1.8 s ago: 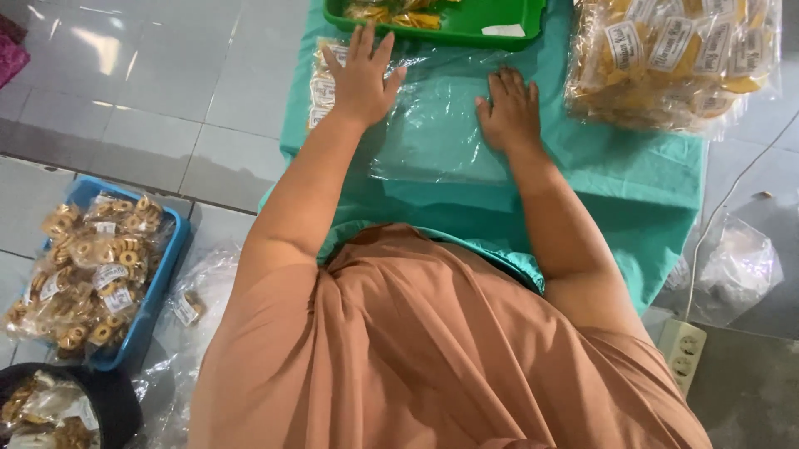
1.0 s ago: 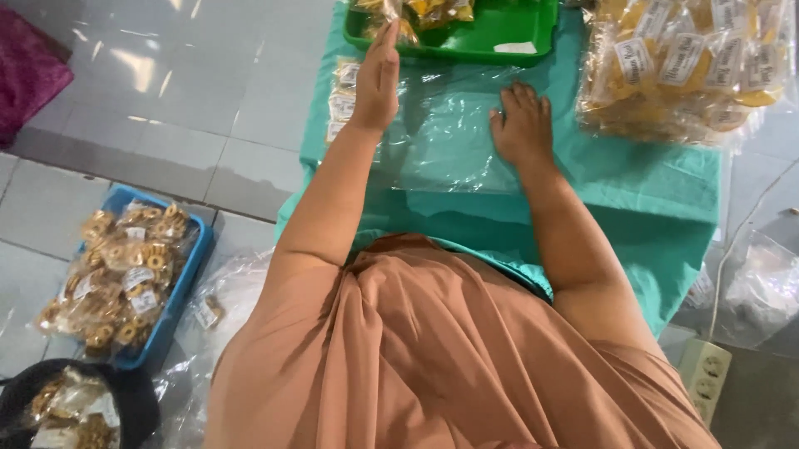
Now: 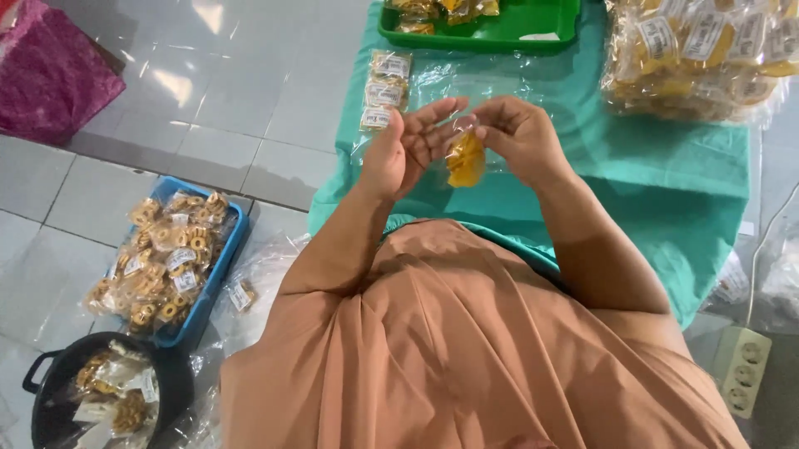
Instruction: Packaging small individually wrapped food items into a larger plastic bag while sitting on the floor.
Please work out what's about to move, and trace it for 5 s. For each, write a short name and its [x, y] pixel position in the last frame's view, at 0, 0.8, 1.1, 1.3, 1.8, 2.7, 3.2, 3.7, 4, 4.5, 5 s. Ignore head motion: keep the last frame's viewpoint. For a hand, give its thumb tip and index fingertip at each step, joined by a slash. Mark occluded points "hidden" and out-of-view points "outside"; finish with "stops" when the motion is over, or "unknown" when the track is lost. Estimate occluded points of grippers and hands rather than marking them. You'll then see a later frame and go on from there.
small wrapped yellow snack packet: [466, 155] [469, 163] [469, 169] [469, 175] [460, 170] [446, 162] [465, 138] [463, 142] [463, 141] [452, 150] [440, 131]
left hand: [388, 109]/[454, 96] [452, 141]/[456, 130] [451, 142]/[459, 134] [447, 143]/[458, 132] [443, 144]/[448, 133] [422, 134]/[425, 121] [429, 146]/[431, 140] [449, 146]/[446, 129] [450, 148]/[444, 112] [457, 168]/[449, 119] [437, 142]/[424, 104]
right hand: [473, 133]/[472, 112] [481, 132]/[479, 124] [484, 142]/[481, 134] [480, 145]/[475, 134] [478, 147]/[472, 146] [464, 160]/[453, 140] [476, 146]/[466, 141] [469, 151]/[471, 154] [471, 162]/[471, 117] [469, 164]/[462, 113] [467, 164]/[475, 103]

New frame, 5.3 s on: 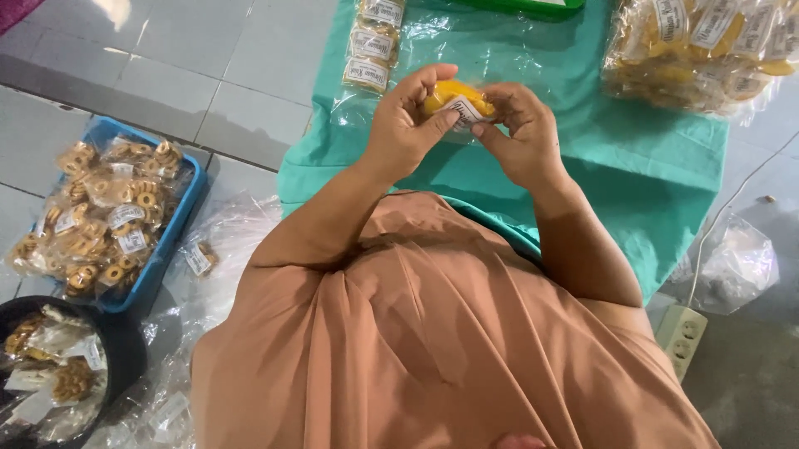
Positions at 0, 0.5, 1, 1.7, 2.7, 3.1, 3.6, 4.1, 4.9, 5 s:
small wrapped yellow snack packet: [459, 104] [470, 112] [466, 106] [466, 104] [480, 95] [477, 118] [463, 126] [461, 116] [471, 126] [469, 128]
left hand: [454, 117]/[452, 75] [450, 128]/[459, 103] [443, 122]/[448, 100] [447, 118]/[456, 96] [460, 120]/[462, 97] [459, 124]/[443, 75] [460, 132]/[449, 113] [451, 125]/[445, 99] [471, 138]/[466, 96] [473, 146]/[467, 90]
right hand: [477, 131]/[482, 96] [487, 131]/[489, 101] [495, 121]/[501, 77] [720, 48]/outside [478, 127]/[473, 105] [481, 138]/[479, 124] [481, 131]/[490, 91] [486, 136]/[482, 109] [498, 127]/[494, 110] [497, 129]/[493, 109]

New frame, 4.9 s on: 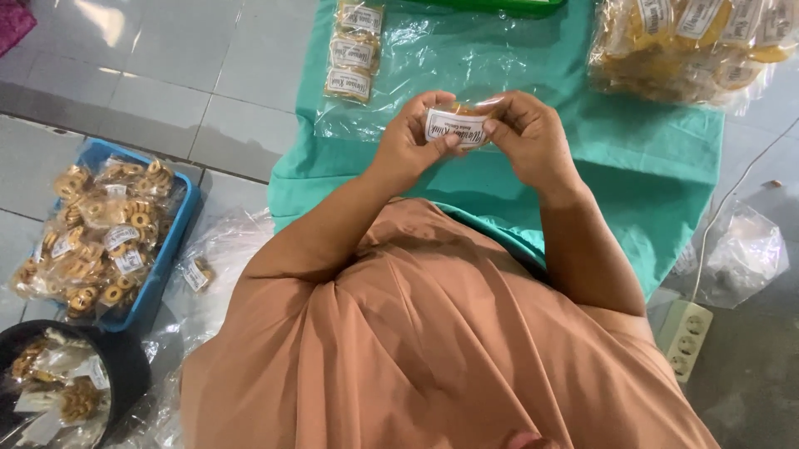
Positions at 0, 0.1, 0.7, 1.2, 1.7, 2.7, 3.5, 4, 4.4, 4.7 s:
small wrapped yellow snack packet: [457, 125] [455, 126] [464, 131] [562, 80] [573, 81] [502, 95] [469, 93] [455, 88] [434, 94] [419, 92]
large clear plastic bag: [427, 72] [427, 72] [427, 72] [427, 72] [430, 72] [408, 70] [417, 70] [424, 85] stops
left hand: [456, 137]/[450, 95] [460, 144]/[450, 89] [461, 150]/[453, 91] [507, 123]/[506, 94] [511, 161]/[516, 125] [491, 141]/[495, 95] [496, 161]/[514, 121] [428, 111]/[431, 78] [376, 107]/[359, 72] [386, 112]/[362, 73]
right hand: [484, 124]/[478, 108] [483, 126]/[477, 106] [491, 131]/[486, 100] [598, 90]/[607, 53] [604, 92]/[616, 55] [515, 90]/[512, 74] [505, 85]/[491, 69] [475, 94]/[474, 64] [461, 95]/[451, 75] [447, 95]/[439, 70]

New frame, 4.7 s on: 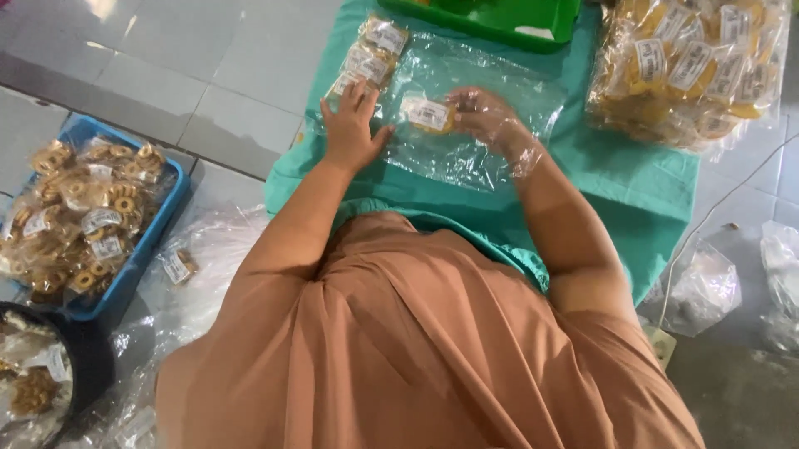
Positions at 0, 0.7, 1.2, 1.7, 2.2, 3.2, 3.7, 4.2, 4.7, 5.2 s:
small wrapped yellow snack packet: [428, 114] [404, 119] [319, 98] [351, 119] [359, 126] hidden hidden hidden [320, 95] [315, 93]
large clear plastic bag: [444, 107] [441, 108] [436, 114] [442, 114] [443, 116] [427, 124] [428, 128] [425, 127] [428, 128] [432, 128]
left hand: [395, 128]/[376, 89] [409, 140]/[393, 105] [361, 107]/[351, 92] [374, 126]/[346, 93] [375, 128]/[348, 96] [385, 129]/[365, 96] [391, 130]/[372, 99] [387, 124]/[371, 89] [337, 114]/[320, 87] [343, 118]/[329, 82]
right hand: [455, 120]/[449, 96] [432, 125]/[422, 101] [430, 118]/[410, 96] [405, 133]/[386, 117] [393, 135]/[391, 115] [391, 137]/[380, 129] [385, 144]/[377, 132] [373, 152]/[359, 125] [368, 146]/[350, 121] [376, 143]/[357, 107]

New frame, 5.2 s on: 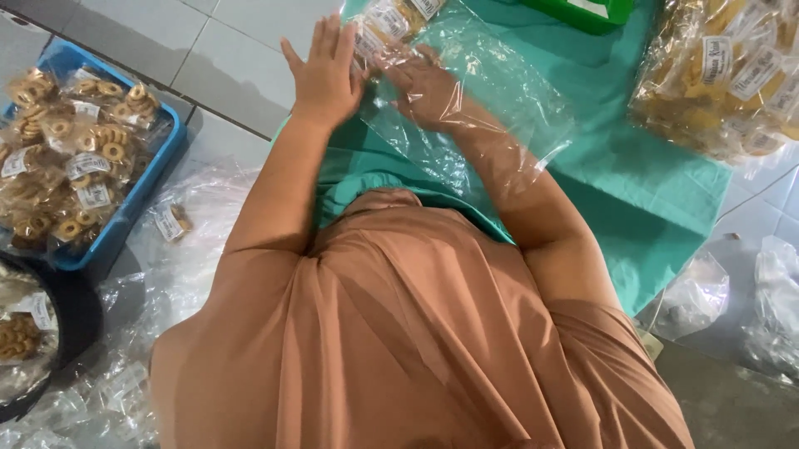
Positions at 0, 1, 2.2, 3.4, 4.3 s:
small wrapped yellow snack packet: [362, 50] [340, 76] stops
large clear plastic bag: [459, 95] [452, 92] [444, 68] [444, 75] [444, 75]
left hand: [360, 70]/[350, 25] [373, 70]/[352, 29] [414, 63]/[391, 23] [451, 111]/[444, 64] [449, 97]/[441, 47]
right hand: [395, 104]/[380, 60] [463, 132]/[460, 87] [564, 160]/[555, 132] [506, 94]/[529, 59] [490, 68]/[502, 40]

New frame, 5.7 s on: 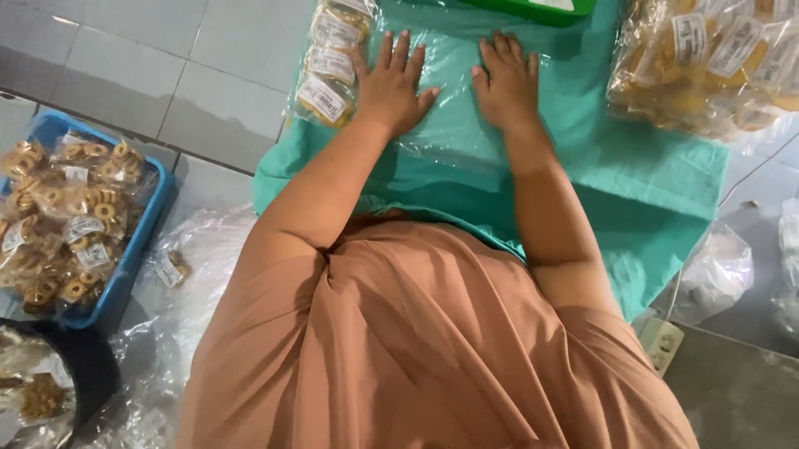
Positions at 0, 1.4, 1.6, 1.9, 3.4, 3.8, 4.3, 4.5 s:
small wrapped yellow snack packet: hidden outside [487, 1] [492, 69] [481, 127] [473, 138] [472, 149] [470, 150]
left hand: [435, 88]/[417, 44] [430, 89]/[403, 39] [429, 88]/[402, 36] [420, 83]/[410, 42] [465, 124]/[461, 134] [461, 118]/[455, 133] [470, 127]/[449, 147] [462, 117]/[448, 140]
right hand: [475, 70]/[482, 41] outside [487, 75]/[481, 50] [507, 130]/[493, 112] [493, 141]/[512, 114] [492, 150]/[495, 122] [484, 144]/[494, 135] [489, 141]/[496, 134]

